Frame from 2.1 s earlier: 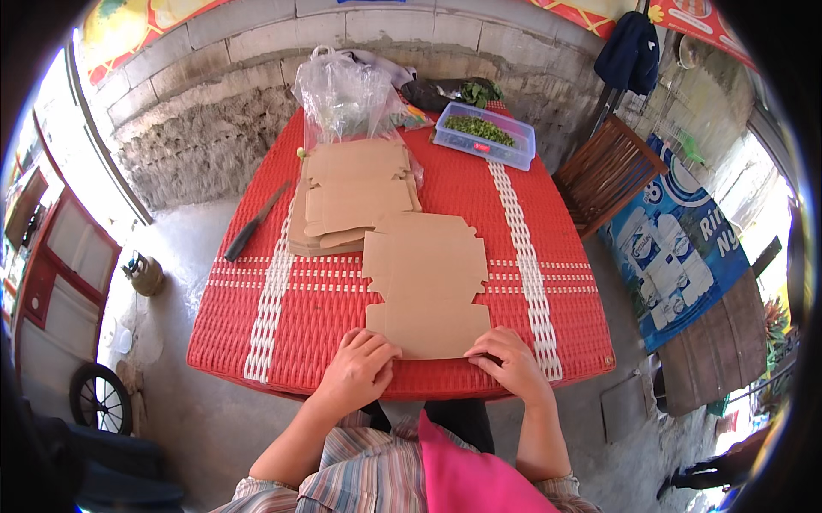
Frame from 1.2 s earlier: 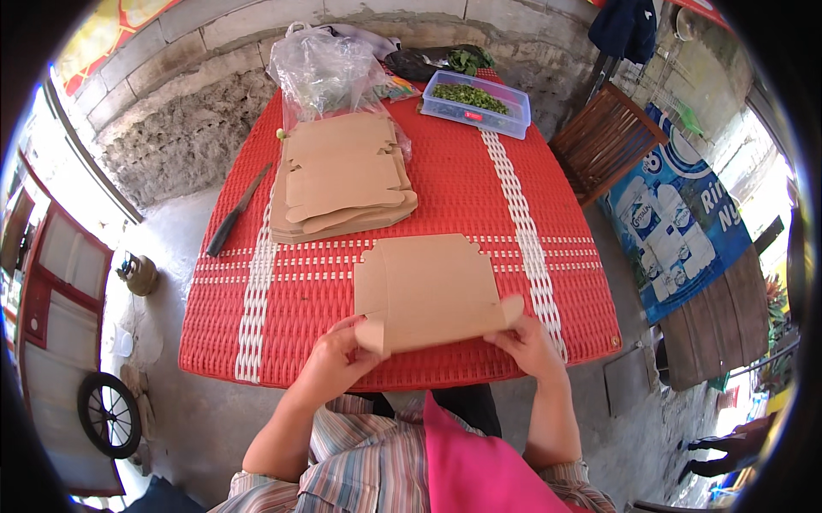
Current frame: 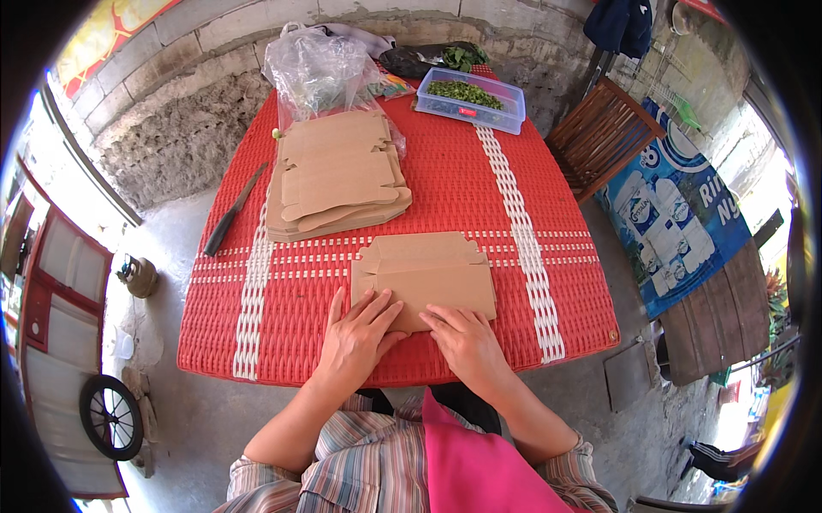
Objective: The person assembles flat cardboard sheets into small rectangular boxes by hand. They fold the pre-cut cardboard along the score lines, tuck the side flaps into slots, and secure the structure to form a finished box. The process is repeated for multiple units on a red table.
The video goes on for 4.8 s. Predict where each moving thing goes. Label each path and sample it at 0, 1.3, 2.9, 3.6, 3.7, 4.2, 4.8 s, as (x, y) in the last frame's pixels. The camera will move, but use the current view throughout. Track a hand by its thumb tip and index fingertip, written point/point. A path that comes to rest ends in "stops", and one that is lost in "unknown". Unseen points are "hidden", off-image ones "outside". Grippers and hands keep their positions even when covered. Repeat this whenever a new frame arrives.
brown die-cut cardboard box blank: (424, 282) (422, 286) (417, 242) (407, 253) (409, 256) (413, 258) (422, 276)
left hand: (397, 336)/(397, 304) (396, 334)/(407, 316) (387, 281)/(397, 262) (418, 294)/(422, 278) (417, 293)/(418, 278) (342, 248)/(343, 245) (368, 318)/(369, 299)
right hand: (434, 337)/(427, 314) (443, 332)/(437, 318) (455, 276)/(474, 263) (434, 294)/(437, 283) (436, 293)/(441, 279) (456, 275)/(497, 206) (408, 360)/(413, 317)

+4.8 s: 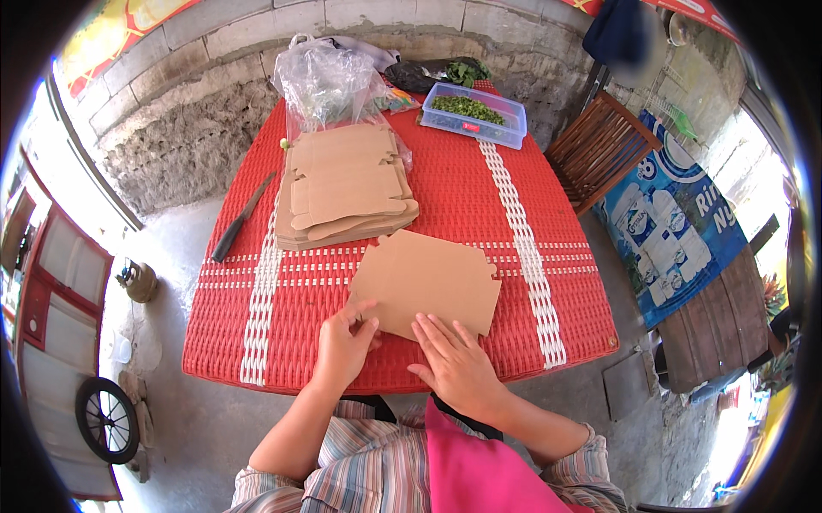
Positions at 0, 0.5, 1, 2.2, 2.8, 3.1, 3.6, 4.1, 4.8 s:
brown die-cut cardboard box blank: (426, 286) (418, 291) (418, 294) (429, 352) (424, 315) (423, 285) stops
left hand: (373, 327)/(374, 308) (403, 371)/(390, 331) (377, 373)/(372, 333) (351, 362)/(369, 353) (364, 365)/(392, 337) (380, 324)/(366, 295) (378, 327)/(380, 291) (410, 366)/(403, 330) (386, 366)/(380, 332)
right hand: (413, 367)/(418, 326) (432, 375)/(443, 332) (452, 366)/(460, 330) (485, 361)/(469, 344) (480, 342)/(463, 326) (464, 311)/(490, 252) (443, 339)/(431, 316) (423, 359)/(416, 329) (461, 343)/(466, 325)

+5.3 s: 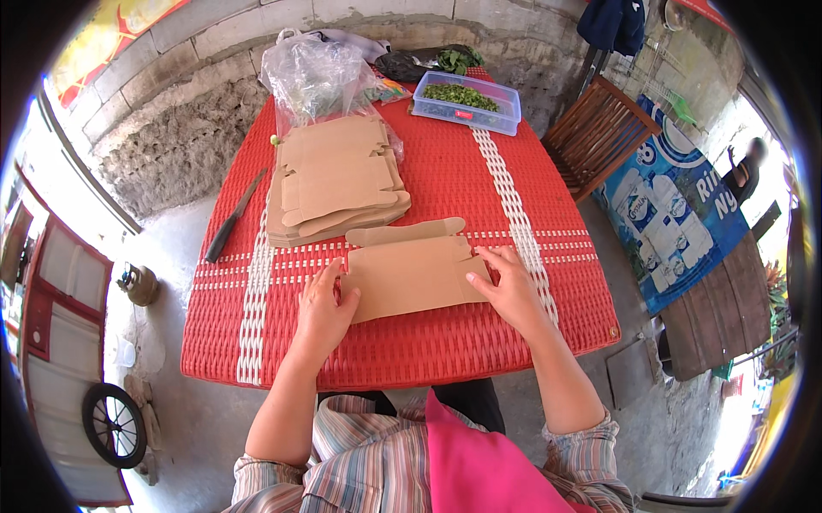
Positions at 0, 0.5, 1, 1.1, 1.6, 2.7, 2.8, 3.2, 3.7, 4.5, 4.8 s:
brown die-cut cardboard box blank: (412, 272) (415, 255) (421, 295) (420, 302) (419, 278) (421, 282) (419, 279) (423, 271) (442, 285) (426, 279) (442, 301)
left hand: (349, 294)/(335, 258) (355, 290)/(341, 239) (382, 380)/(388, 362) (387, 377)/(388, 362) (389, 326)/(381, 304) (380, 368)/(375, 341) (380, 364)/(375, 341) (397, 351)/(407, 309) (407, 369)/(423, 359) (387, 389)/(383, 339) (385, 394)/(381, 359)
right hand: (472, 278)/(484, 246) (475, 277)/(480, 262) (473, 375)/(455, 359) (469, 375)/(458, 359) (457, 323)/(462, 298) (472, 349)/(469, 333) (482, 340)/(478, 325) (479, 318)/(474, 297) (494, 274)/(489, 259) (472, 330)/(473, 283) (468, 335)/(484, 281)

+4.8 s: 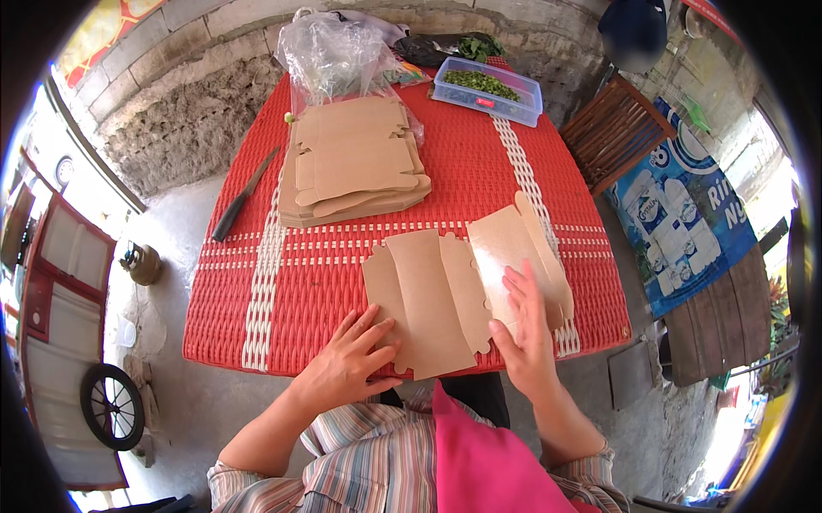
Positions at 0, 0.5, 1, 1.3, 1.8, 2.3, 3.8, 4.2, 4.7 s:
brown die-cut cardboard box blank: (460, 290) (457, 294) (459, 293) (457, 294) (461, 287) (459, 284) (405, 296) stops
left hand: (395, 384)/(394, 348) (396, 366)/(388, 351) (386, 344)/(389, 324) (388, 375)/(400, 349) (410, 361)/(396, 336) (419, 344)/(418, 327) (411, 376)/(413, 344) (413, 341)/(403, 336) (413, 359)/(438, 338)
right hand: (486, 327)/(505, 271) (449, 380)/(440, 341) (450, 375)/(442, 344) (450, 375)/(442, 344) (455, 356)/(450, 334) (456, 337)/(441, 325) (464, 370)/(460, 349) (465, 344)/(472, 337) (459, 335)/(463, 322)

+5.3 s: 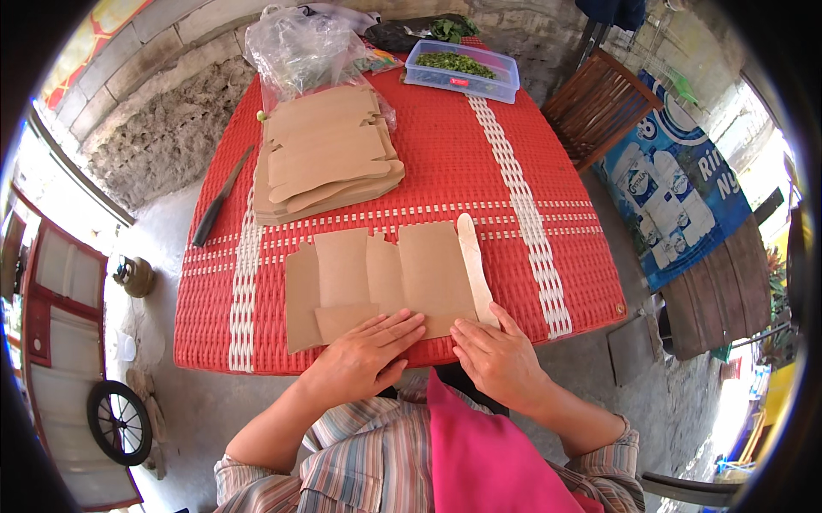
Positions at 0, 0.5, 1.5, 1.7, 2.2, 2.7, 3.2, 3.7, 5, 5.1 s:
brown die-cut cardboard box blank: (387, 285) (388, 282) (386, 280) (400, 292) (403, 291) (438, 293) (506, 280) (489, 264) (480, 270) (480, 270)
left hand: (404, 362)/(423, 326) (403, 362)/(423, 326) (414, 338)/(420, 326) (403, 356)/(417, 353) (395, 364)/(403, 366) (377, 349)/(403, 334) (354, 335)/(370, 313) (396, 347)/(412, 313) stops
right hand: (457, 353)/(456, 332) (493, 346)/(484, 327) (506, 299)/(504, 271) (512, 298)/(509, 256) (508, 306)/(515, 250) (507, 304)/(500, 299) (558, 330)/(558, 315) (459, 336)/(446, 303) (432, 319)/(423, 301) (433, 326)/(421, 306)

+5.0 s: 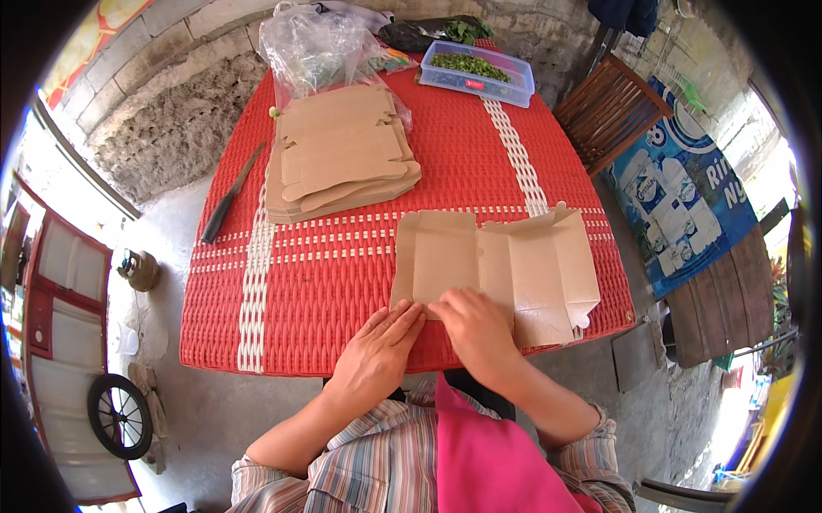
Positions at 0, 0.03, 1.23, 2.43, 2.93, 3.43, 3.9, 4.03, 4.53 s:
brown die-cut cardboard box blank: (495, 274) (495, 275) (435, 273) (432, 274) (436, 291) (434, 293) (433, 290) (434, 289) (391, 285)
left hand: (404, 350)/(421, 316) (405, 352)/(422, 316) (367, 349)/(367, 318) (432, 346)/(432, 311) (432, 373)/(432, 321) (429, 346)/(428, 323) (424, 338)/(427, 298) (424, 338)/(428, 298) (369, 326)/(369, 286)
right hand: (446, 323)/(437, 304) (446, 330)/(435, 310) (487, 345)/(465, 321) (474, 343)/(475, 315) (451, 374)/(445, 335) (443, 344)/(448, 329) (444, 358)/(443, 334) (445, 364)/(441, 334) (473, 366)/(466, 342)

